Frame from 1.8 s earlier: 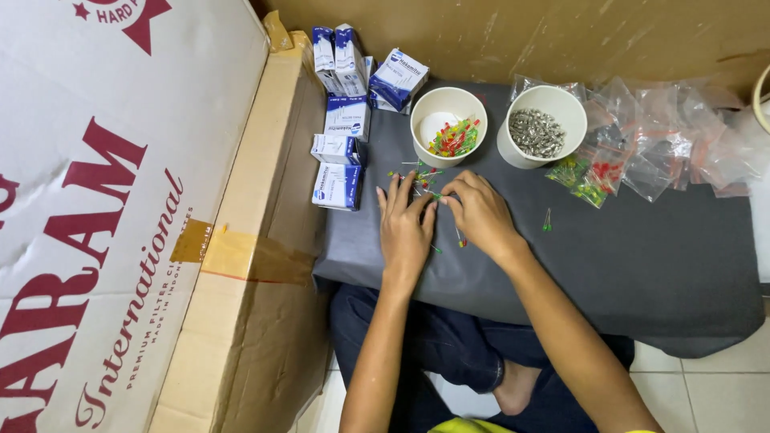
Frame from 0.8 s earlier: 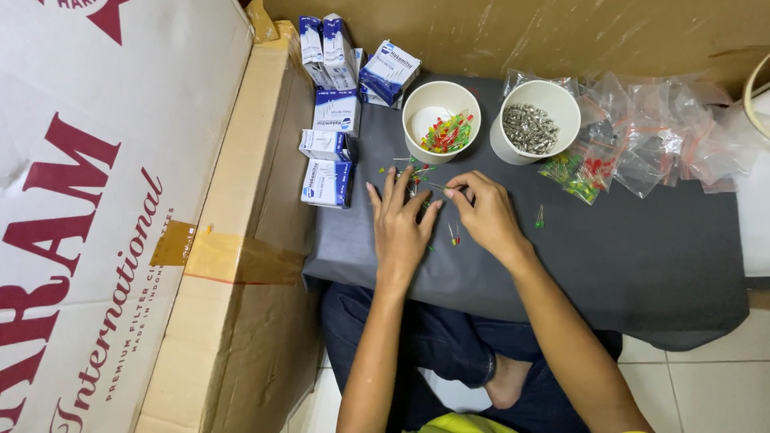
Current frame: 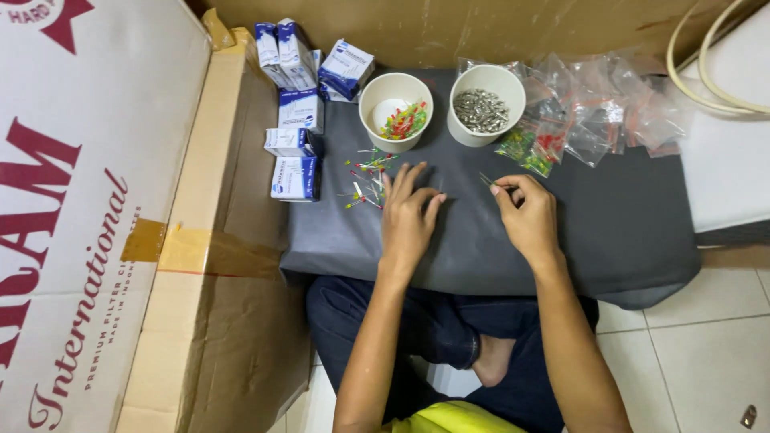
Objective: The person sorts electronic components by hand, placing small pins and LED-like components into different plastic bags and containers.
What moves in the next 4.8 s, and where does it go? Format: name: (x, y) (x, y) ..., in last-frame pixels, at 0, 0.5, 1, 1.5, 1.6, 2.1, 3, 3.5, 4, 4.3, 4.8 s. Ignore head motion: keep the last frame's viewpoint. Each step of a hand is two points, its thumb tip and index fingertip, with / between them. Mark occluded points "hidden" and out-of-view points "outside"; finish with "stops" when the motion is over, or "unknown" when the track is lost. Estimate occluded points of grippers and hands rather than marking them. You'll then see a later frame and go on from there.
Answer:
green LED: (491, 183) (505, 193) (518, 190) (506, 199) (506, 198) (505, 195) (499, 195) stops
green LED: (440, 195) (483, 195) (487, 197) (488, 199) (488, 198) (490, 196) (484, 194) stops
left hand: (446, 196)/(438, 195) (494, 203)/(483, 197) (488, 203)/(488, 194) (491, 204)/(490, 195) (492, 203)/(491, 195) (494, 204)/(494, 197) (381, 211)/(370, 202) (365, 204)/(360, 196) (366, 202)/(359, 197) (359, 198)/(356, 195) (354, 193)/(351, 194)
right hand: (496, 192)/(498, 187) (514, 203)/(518, 197) (521, 200)/(525, 195) (511, 207)/(515, 196) (512, 208)/(514, 195) (513, 206)/(514, 196) (400, 208)/(389, 190) (382, 196)/(374, 188) (380, 194)/(376, 189) (378, 192)/(375, 186) (389, 185)/(385, 177)

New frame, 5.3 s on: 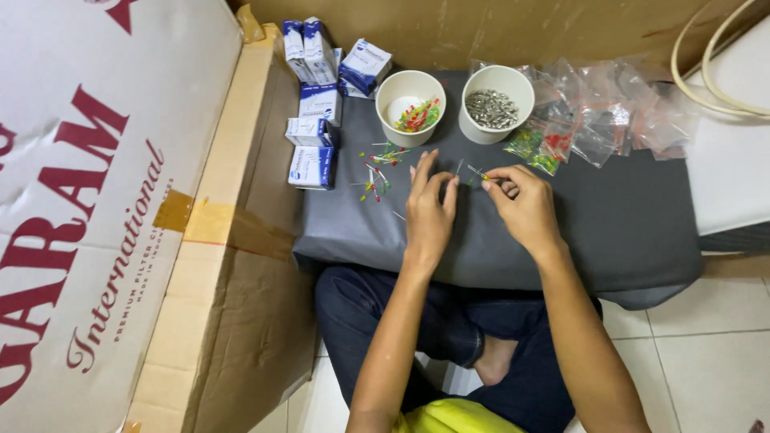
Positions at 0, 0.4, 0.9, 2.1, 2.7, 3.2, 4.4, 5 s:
yellow LED: (479, 174) (531, 190) (518, 183) (526, 192) (522, 192) (523, 191) (514, 188) (514, 188)
green LED: (457, 171) (497, 187) stops
left hand: (457, 180)/(453, 176) (499, 191)/(495, 188) (504, 196)/(500, 192) (507, 200)/(502, 193) (511, 204)/(503, 193) (513, 203)/(499, 191) (379, 168)/(380, 157) (418, 205)/(413, 192)
right hand: (488, 188)/(487, 178) (540, 203)/(538, 192) (528, 195)/(526, 184) (536, 202)/(533, 190) (526, 202)/(528, 192) (528, 201)/(529, 192) (421, 189)/(410, 164) (426, 198)/(424, 190)

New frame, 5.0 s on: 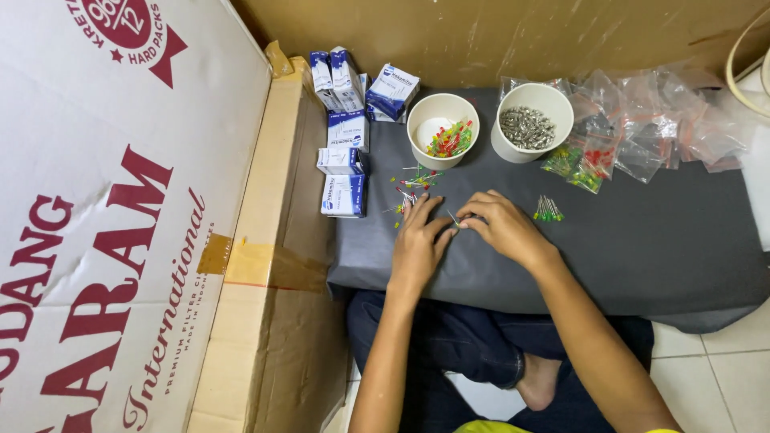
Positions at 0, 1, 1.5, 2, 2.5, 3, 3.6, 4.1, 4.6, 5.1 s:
green LED: hidden hidden hidden hidden (422, 178) (429, 189) (546, 194) (565, 208) (559, 213) (563, 217)
green LED: hidden hidden hidden hidden hidden (419, 201) (488, 201) (546, 212) stops
left hand: (456, 234)/(452, 220) (421, 197)/(418, 182) (416, 195)/(416, 186) (425, 201)/(413, 197) (413, 195)/(409, 193) (419, 204)/(420, 201) (488, 213)/(485, 203) (548, 217)/(544, 213) (546, 219)/(547, 214) (546, 224)/(547, 212)
right hand: (464, 225)/(461, 217) (440, 195)/(433, 187) (438, 192)/(430, 185) (438, 187)/(430, 181) (440, 186)/(429, 180) (437, 193)/(431, 188) (544, 207)/(547, 200) (569, 215)/(565, 211) (570, 216)/(564, 215) (572, 222)/(570, 213)

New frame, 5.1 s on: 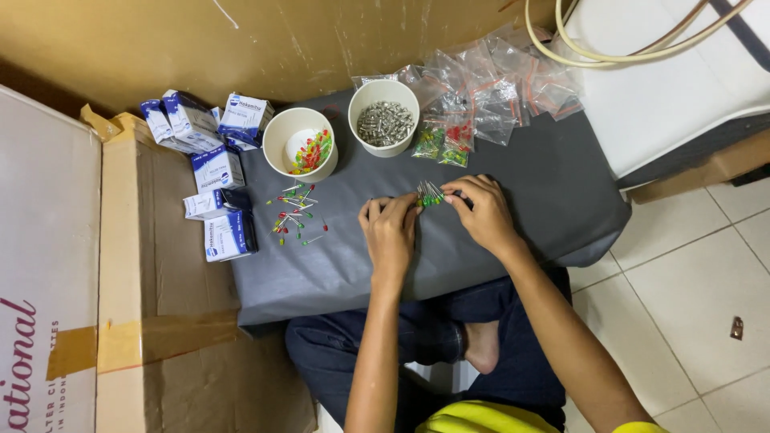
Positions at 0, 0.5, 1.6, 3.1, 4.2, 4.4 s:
left hand: (423, 207)/(419, 195) (421, 206)/(421, 198) (420, 207)/(419, 199) (283, 213)/(277, 197) (291, 220)/(287, 205) (294, 219)/(284, 203)
right hand: (448, 197)/(442, 190) (444, 209)/(441, 195) (445, 197)/(444, 189) (304, 199)/(287, 197) (310, 210)/(302, 207) (310, 209)/(302, 205)

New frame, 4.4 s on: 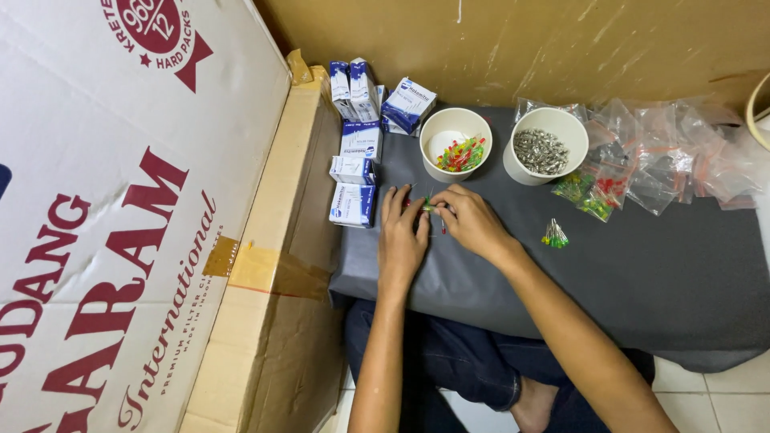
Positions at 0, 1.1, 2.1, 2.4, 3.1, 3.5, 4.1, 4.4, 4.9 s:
green LED: (428, 206) (498, 218) (571, 239) stops
left hand: (425, 216)/(422, 198) (464, 220)/(456, 216) (564, 253)/(554, 249) (564, 254)/(554, 249) (561, 255)/(558, 245) stops
right hand: (440, 212)/(433, 206) (502, 221)/(499, 218) (581, 244)/(574, 238) (578, 245)/(572, 240) (578, 248)/(576, 235) (579, 248)/(577, 235) (580, 250)/(578, 240) stops

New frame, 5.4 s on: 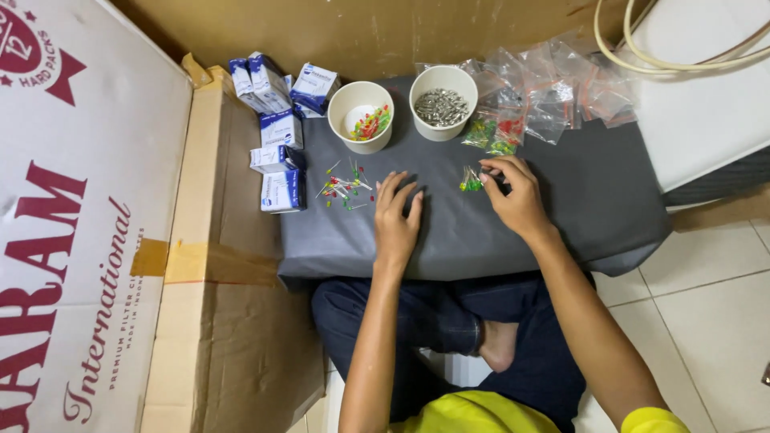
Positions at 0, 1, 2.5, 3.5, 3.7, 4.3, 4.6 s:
green LED: hidden (347, 172) (354, 176) (352, 182) (353, 175) (437, 170) (504, 164)
small LED with wire legs: hidden hidden hidden hidden (333, 186) (387, 180) (457, 178)
left hand: (422, 194)/(417, 183) (344, 181)/(343, 171) (351, 184)/(347, 183) (330, 179)/(332, 181) (328, 182)/(330, 170) (394, 189)/(395, 182) (458, 190)/(458, 182)
right hand: (481, 175)/(478, 163) (364, 166)/(357, 164) (363, 172)/(360, 171) (363, 179)/(363, 178) (363, 174)/(361, 172) (440, 177)/(435, 169) (499, 174)/(497, 163)

